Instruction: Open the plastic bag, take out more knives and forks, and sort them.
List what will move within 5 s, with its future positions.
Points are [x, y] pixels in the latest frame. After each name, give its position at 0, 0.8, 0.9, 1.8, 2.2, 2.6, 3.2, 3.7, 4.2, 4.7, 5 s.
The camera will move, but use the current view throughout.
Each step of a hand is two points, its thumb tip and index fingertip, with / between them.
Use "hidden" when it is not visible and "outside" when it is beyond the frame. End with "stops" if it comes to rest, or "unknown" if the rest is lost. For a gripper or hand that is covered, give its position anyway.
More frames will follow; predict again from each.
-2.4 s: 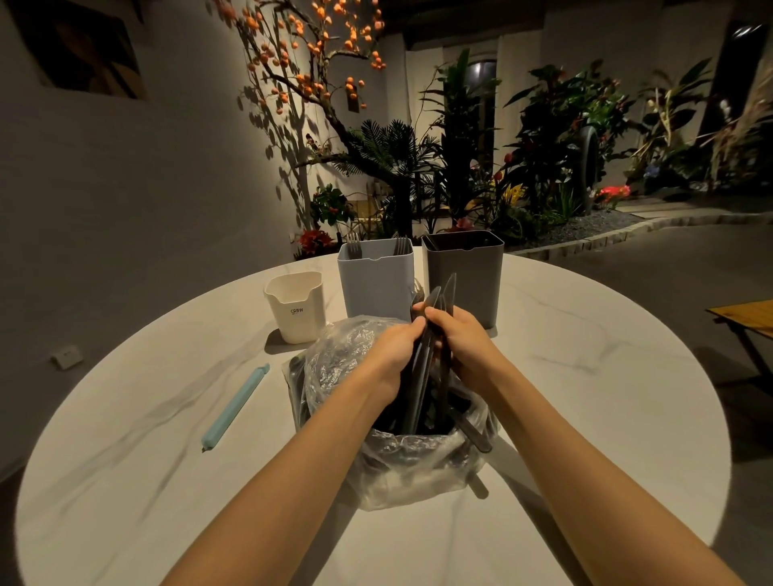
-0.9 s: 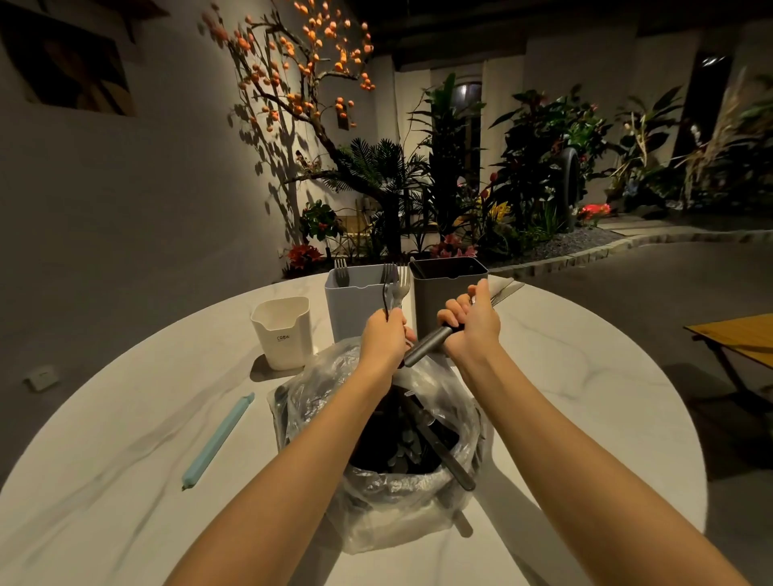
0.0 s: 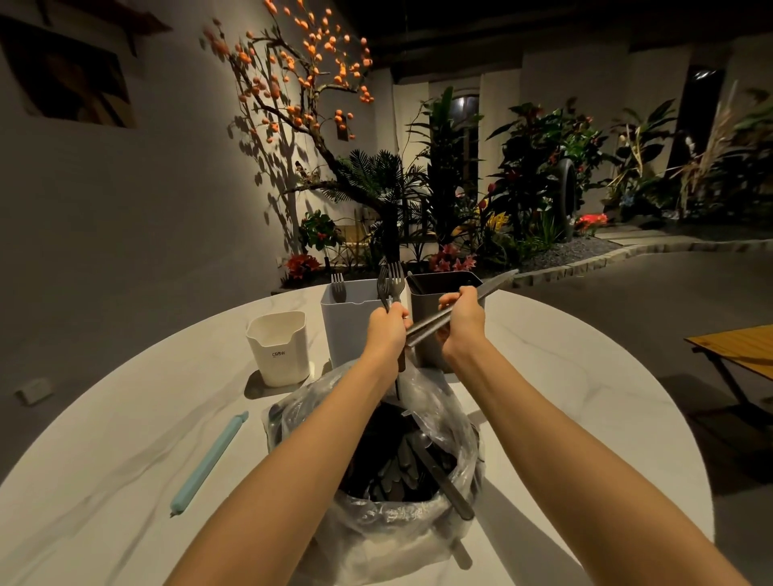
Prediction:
bunch of dark plastic knives: [459, 309] [442, 273] hidden hidden hidden hidden hidden hidden hidden hidden hidden
bunch of dark plastic forks: [393, 317] [400, 300] [401, 299] [394, 301] [386, 296] [379, 292] stops
dark plastic knife: hidden [392, 283] [393, 282] [416, 274] [408, 274] [419, 269] hidden hidden hidden hidden hidden
small clear plastic spoon: hidden hidden hidden hidden hidden hidden [340, 308] [309, 313] [256, 312] [281, 323] hidden
left hand: [399, 312]/[405, 318] [404, 297]/[411, 302] [404, 295]/[412, 302] [388, 292]/[399, 319] [359, 291]/[379, 321] [341, 284]/[351, 314] [334, 308]/[343, 316] [285, 323]/[297, 327] [255, 297]/[258, 297] [289, 314]/[280, 304] [280, 320]/[279, 322]
right hand: [459, 291]/[444, 302] [426, 268]/[441, 277] [416, 276]/[441, 270] [420, 251]/[408, 258] [393, 267]/[388, 283] [398, 265]/[397, 279] [337, 296]/[344, 318] [336, 297]/[333, 313] [315, 339]/[307, 353] [310, 341]/[307, 348] [322, 332]/[311, 340]

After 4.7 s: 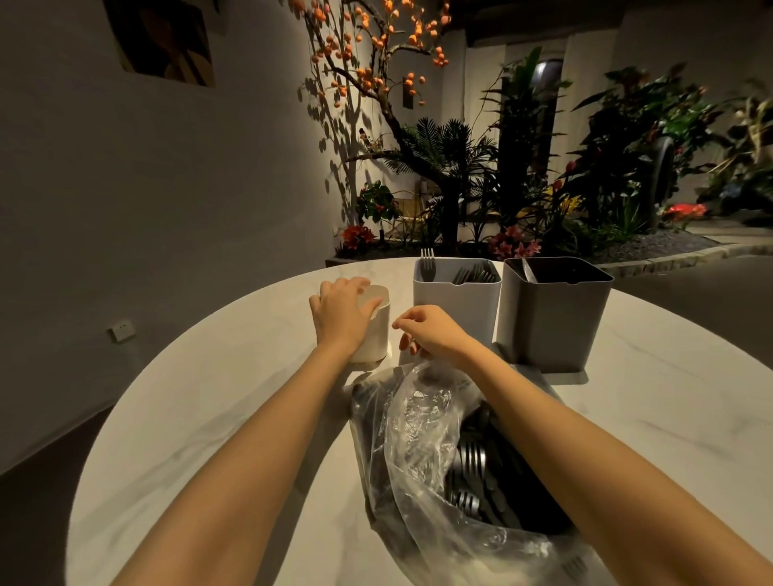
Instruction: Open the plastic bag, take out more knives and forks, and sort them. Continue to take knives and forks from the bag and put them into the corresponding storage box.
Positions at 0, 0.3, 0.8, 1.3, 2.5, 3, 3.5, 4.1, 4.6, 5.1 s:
clear plastic bag of cutlery: [461, 476] [461, 476] [461, 476] [470, 449] [467, 450] [468, 444] [469, 444] [471, 440] [470, 449] [475, 450]
bunch of dark plastic knives: hidden hidden hidden hidden [517, 454] [562, 453] [591, 461] [621, 476] [617, 486] [593, 451]
bunch of dark plastic forks: hidden hidden hidden hidden hidden hidden [572, 452] [596, 463] [580, 460] [560, 440]
left hand: [376, 289]/[365, 277] [368, 295]/[366, 296] [437, 318]/[443, 328] [471, 371]/[482, 389] [464, 384]/[471, 397] [479, 376]/[482, 352] [469, 374]/[482, 371] [458, 372]/[475, 376] [483, 353]/[490, 384] [480, 355]/[488, 379]
right hand: [397, 321]/[392, 328] [414, 313]/[400, 320] [464, 320]/[446, 328] [510, 394]/[520, 409] [493, 437]/[488, 424] [530, 440]/[522, 445] [566, 465]/[544, 452] [615, 482]/[587, 473] [578, 479]/[557, 476] [548, 441]/[543, 453]

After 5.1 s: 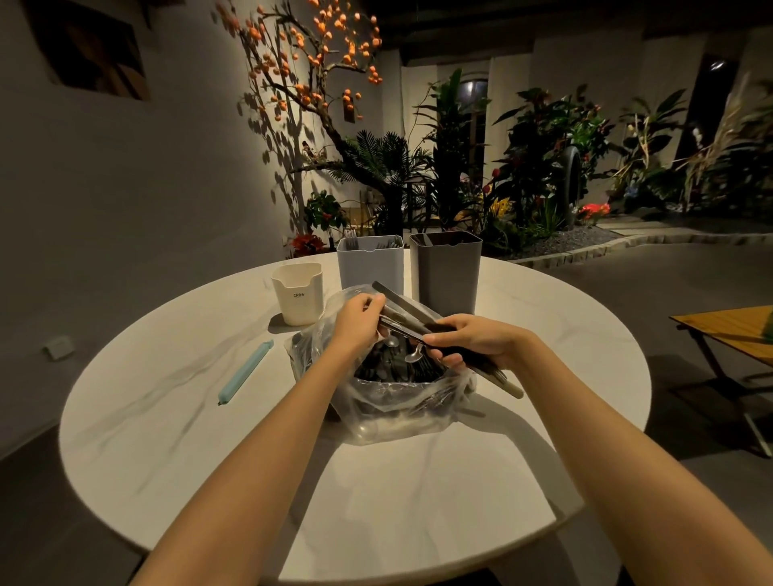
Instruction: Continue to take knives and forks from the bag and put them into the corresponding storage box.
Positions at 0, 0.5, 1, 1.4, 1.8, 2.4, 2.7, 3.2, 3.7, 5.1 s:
bunch of dark plastic knives: [449, 341] [451, 341] [446, 346] [447, 340] [451, 341] [455, 340] [460, 334] [447, 328] [439, 316] [434, 324]
bunch of dark plastic forks: [432, 341] [424, 336] [411, 333] [410, 331] [411, 331] [408, 321] [401, 315] [380, 280] [384, 289] [383, 291]
left hand: [380, 292]/[387, 309] [367, 296]/[382, 308] [375, 299]/[375, 306] [387, 300]/[384, 307] [385, 326]/[393, 308] [370, 321]/[377, 317] [378, 312]/[372, 315] [400, 298]/[399, 324] [390, 276]/[404, 303] [393, 296]/[400, 308]
right hand: [422, 339]/[420, 348] [422, 336]/[420, 346] [420, 338]/[418, 347] [418, 334]/[419, 341] [423, 325]/[422, 343] [428, 309]/[426, 341] [446, 298]/[439, 320] [423, 286]/[406, 290] [411, 277]/[403, 278] [396, 277]/[410, 262]

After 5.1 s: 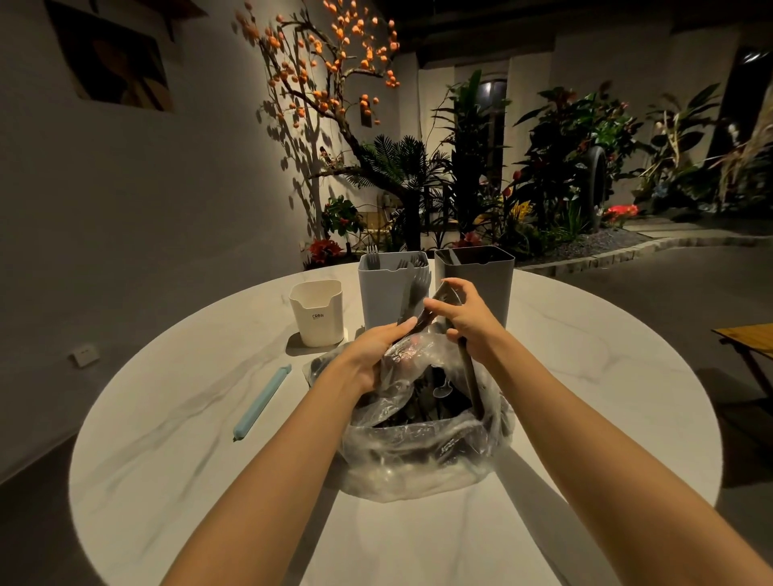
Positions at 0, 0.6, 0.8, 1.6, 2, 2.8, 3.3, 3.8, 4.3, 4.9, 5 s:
bunch of dark plastic knives: [464, 353] [479, 354] [486, 360] [459, 355] [456, 357] [454, 343] [455, 344] [451, 337] [477, 294] [489, 298] [486, 297]
bunch of dark plastic forks: [408, 317] [392, 324] [388, 318] [403, 312] [410, 314] [416, 324] [418, 317] [414, 306] [430, 317] [427, 288] [417, 282]
left hand: [420, 323]/[427, 336] [400, 337]/[404, 341] [391, 328]/[398, 326] [413, 309]/[417, 323] [413, 332]/[421, 339] [407, 319]/[422, 330] [414, 312]/[419, 305] [420, 316]/[418, 328] [430, 309]/[447, 337] [435, 294]/[439, 317] [424, 286]/[433, 308]
right hand: [422, 301]/[437, 284] [468, 287]/[469, 289] [479, 296]/[480, 297] [438, 284]/[420, 288] [398, 306]/[409, 311] [416, 291]/[423, 284] [422, 298]/[433, 295] [431, 292]/[422, 302] [493, 252]/[477, 249] [506, 277]/[494, 271] [498, 279]/[493, 272]

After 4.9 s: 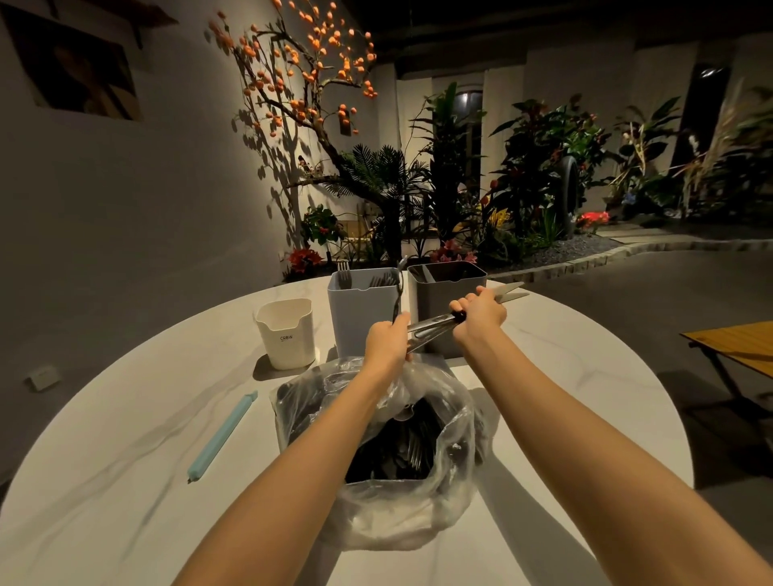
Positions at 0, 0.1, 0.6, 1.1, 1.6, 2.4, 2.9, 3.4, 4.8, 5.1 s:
clear plastic bag of cutlery: [389, 452] [389, 452] [389, 452] [389, 452] [389, 452] [389, 452] [389, 452] [389, 452] [378, 431] [376, 428]
bunch of dark plastic knives: [461, 317] [458, 316] [455, 311] [465, 265] [463, 243] hidden hidden hidden hidden hidden
bunch of dark plastic forks: [397, 308] [387, 302] [403, 294] [392, 272] [392, 247] [346, 240] [385, 274] [384, 282] stops
left hand: [406, 314]/[410, 338] [395, 306]/[405, 329] [409, 295]/[415, 318] [393, 270]/[405, 279] [389, 251]/[404, 269] [358, 239]/[369, 239] [398, 271]/[385, 268] [390, 251]/[396, 260] [382, 388]/[388, 367] [353, 389]/[372, 373]
right hand: [478, 294]/[466, 289] [470, 297]/[464, 290] [451, 284]/[457, 296] [467, 249]/[445, 270] [445, 243]/[446, 260] [419, 246]/[408, 255] [417, 255]/[410, 264] [404, 256]/[404, 258] [418, 383]/[417, 389] [401, 387]/[410, 380]

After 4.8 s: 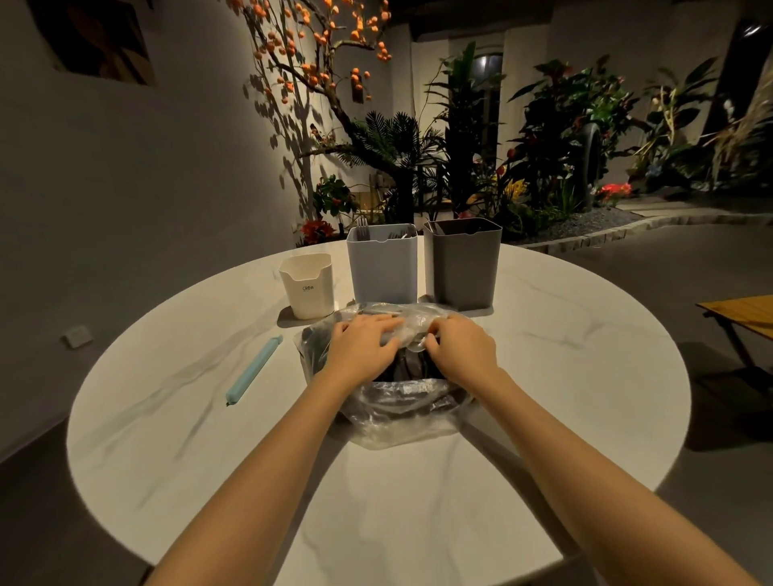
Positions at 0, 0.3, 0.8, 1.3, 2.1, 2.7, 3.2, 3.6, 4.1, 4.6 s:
handful of dark plastic cutlery: hidden hidden hidden hidden hidden [425, 372] [427, 371] [428, 371] [435, 366] [442, 363]
left hand: [399, 331]/[405, 314] [373, 332]/[390, 317] [405, 402]/[403, 338] [409, 388]/[394, 337] [367, 336]/[382, 323] [372, 339]/[387, 324] [374, 342]/[391, 329] [372, 338]/[389, 331] [391, 344]/[402, 339] [410, 351]/[419, 336]
right hand: [433, 328]/[432, 335] [417, 333]/[425, 328] [406, 392]/[403, 343] [414, 370]/[418, 348] [394, 345]/[406, 344] [399, 357]/[414, 350] [403, 355]/[420, 356] [404, 355]/[421, 354] [421, 357]/[436, 363] [433, 360]/[445, 364]

